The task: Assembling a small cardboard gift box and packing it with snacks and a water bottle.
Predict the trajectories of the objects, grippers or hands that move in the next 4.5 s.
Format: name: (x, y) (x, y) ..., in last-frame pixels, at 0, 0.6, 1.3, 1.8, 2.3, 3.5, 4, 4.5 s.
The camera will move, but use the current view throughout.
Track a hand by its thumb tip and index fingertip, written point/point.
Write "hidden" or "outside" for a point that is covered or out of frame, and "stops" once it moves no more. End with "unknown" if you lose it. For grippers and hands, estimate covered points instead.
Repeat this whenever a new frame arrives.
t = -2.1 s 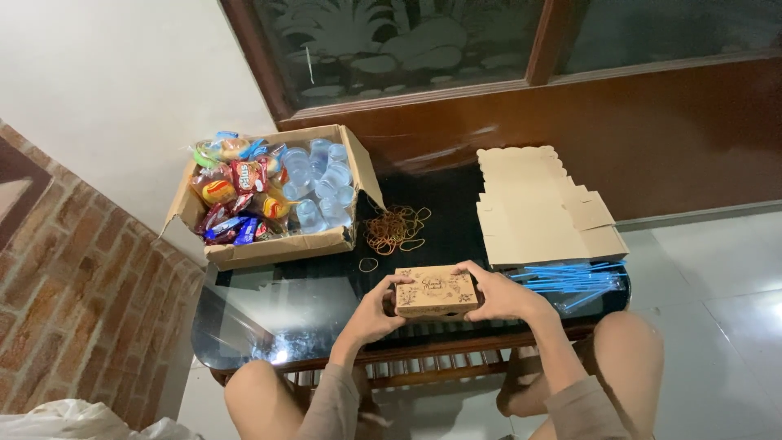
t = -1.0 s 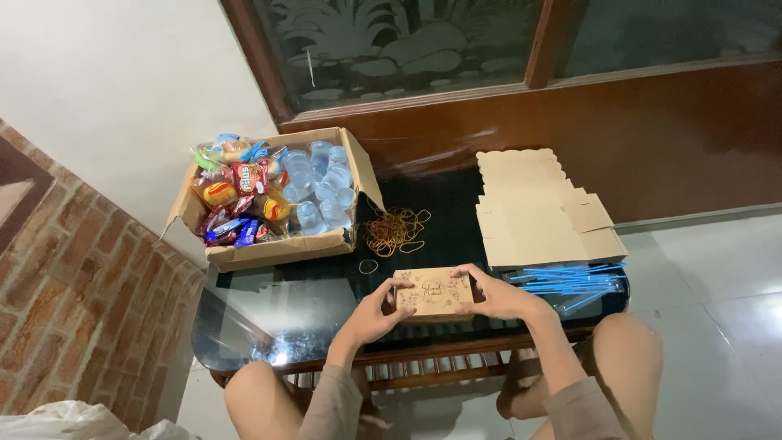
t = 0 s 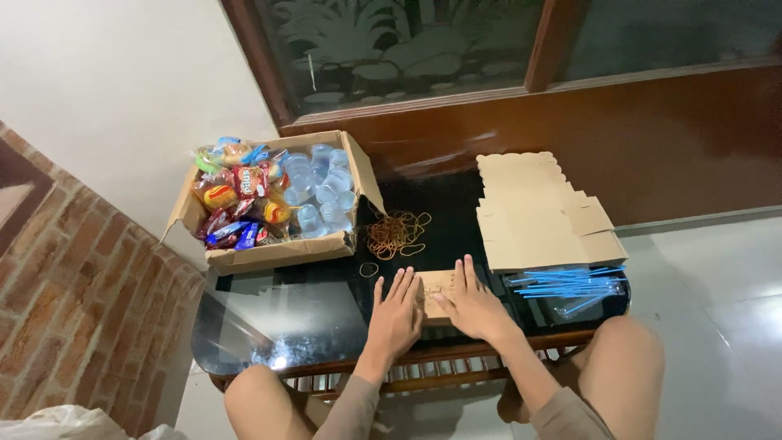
orange rubber band: (413, 249) (413, 249) (413, 249) (413, 249) (413, 249) (409, 247) (422, 252) (437, 257)
left hand: (416, 309)/(420, 279) (413, 303)/(416, 275) (404, 298)/(382, 269) (406, 297)/(384, 267) (408, 298)/(389, 269) (394, 268)/(400, 258) (386, 268)/(396, 260) (392, 276)/(400, 265)
right hand: (438, 298)/(458, 265) (437, 296)/(450, 266) (448, 282)/(457, 256) (446, 282)/(453, 260) (443, 284)/(449, 261) (410, 251)/(407, 247) (407, 253)/(407, 259) (439, 253)/(437, 254)

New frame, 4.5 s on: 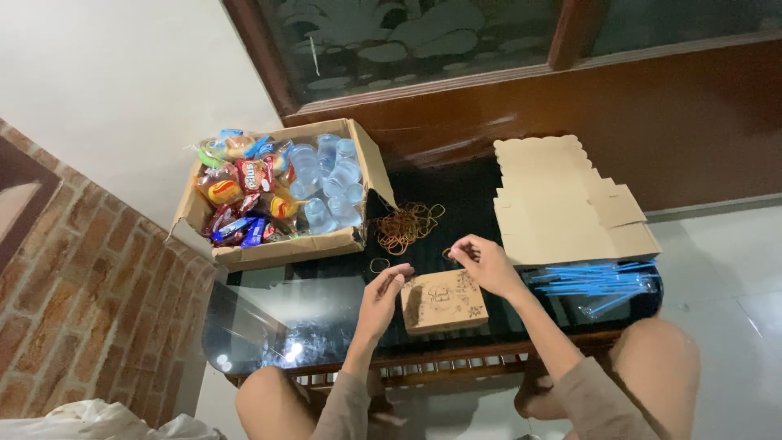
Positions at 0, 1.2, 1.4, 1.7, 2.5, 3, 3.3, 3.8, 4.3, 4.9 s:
small printed cardboard gift box: (444, 301) (444, 301) (444, 301) (444, 301) (444, 301) (440, 301) (437, 301) (432, 304) stops
orange rubber band: (450, 254) (426, 265) (426, 274) (441, 302) (488, 288) (467, 288) (459, 287) (452, 286) (447, 291) (444, 290)
left hand: (402, 276)/(410, 264) (360, 265)/(362, 263) (382, 270)/(380, 271) (409, 268)/(421, 300) (493, 236)/(493, 265) (472, 247)/(470, 260) (463, 245)/(467, 262) (445, 239)/(450, 252) (447, 246)/(451, 258) (444, 240)/(450, 244)
right hand: (452, 250)/(449, 251) (510, 250)/(521, 281) (491, 267)/(510, 294) (463, 325)/(482, 344) (477, 327)/(490, 340) (459, 315)/(472, 329) (461, 316)/(468, 331) (451, 316)/(466, 330) (449, 316)/(471, 341) (448, 311)/(463, 303)

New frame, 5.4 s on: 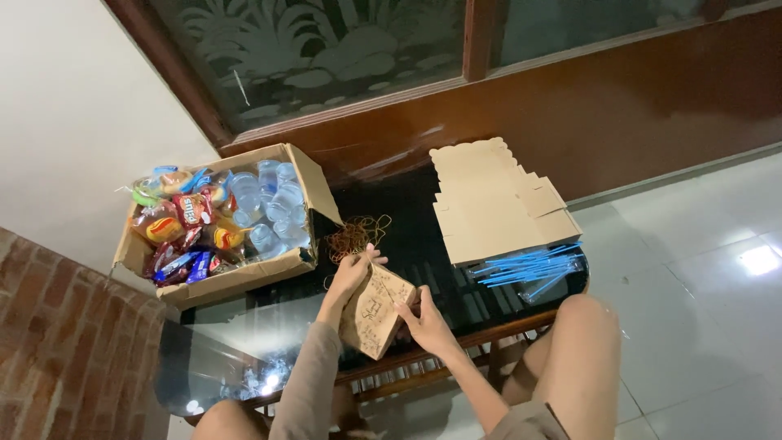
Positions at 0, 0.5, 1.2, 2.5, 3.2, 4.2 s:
small printed cardboard gift box: (375, 310) (380, 304) (377, 305) (376, 301) (376, 298) (381, 286)
left hand: (375, 243)/(383, 253) (367, 267)/(357, 285) (363, 280)/(363, 291) (353, 298)/(342, 299) (393, 318)/(355, 277) (377, 308)/(377, 319)
right hand: (389, 302)/(407, 292) (388, 290)/(423, 286) (391, 309)/(394, 310) (409, 316)/(408, 303) (413, 331)/(395, 300) (396, 313)/(397, 310)

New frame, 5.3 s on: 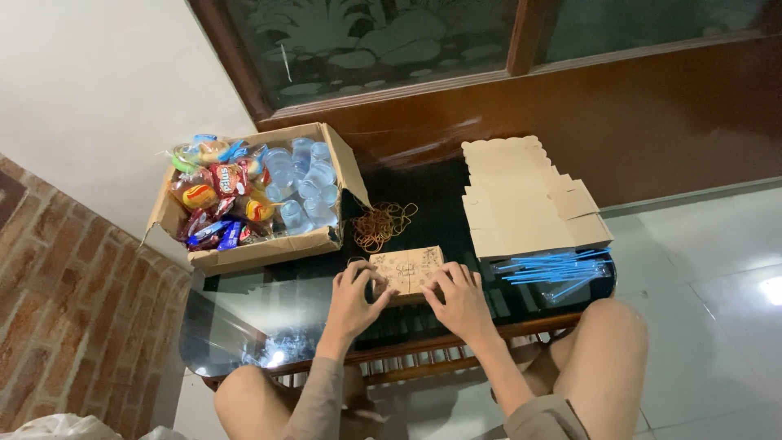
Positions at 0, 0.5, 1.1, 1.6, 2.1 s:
left hand: (392, 292)/(379, 286) (407, 288)/(391, 264) (393, 279)/(365, 248) (391, 276)/(367, 258) (388, 294)/(370, 281)
right hand: (424, 290)/(435, 294) (421, 288)/(421, 268) (422, 285)/(437, 242) (420, 282)/(438, 251) (425, 283)/(441, 254)

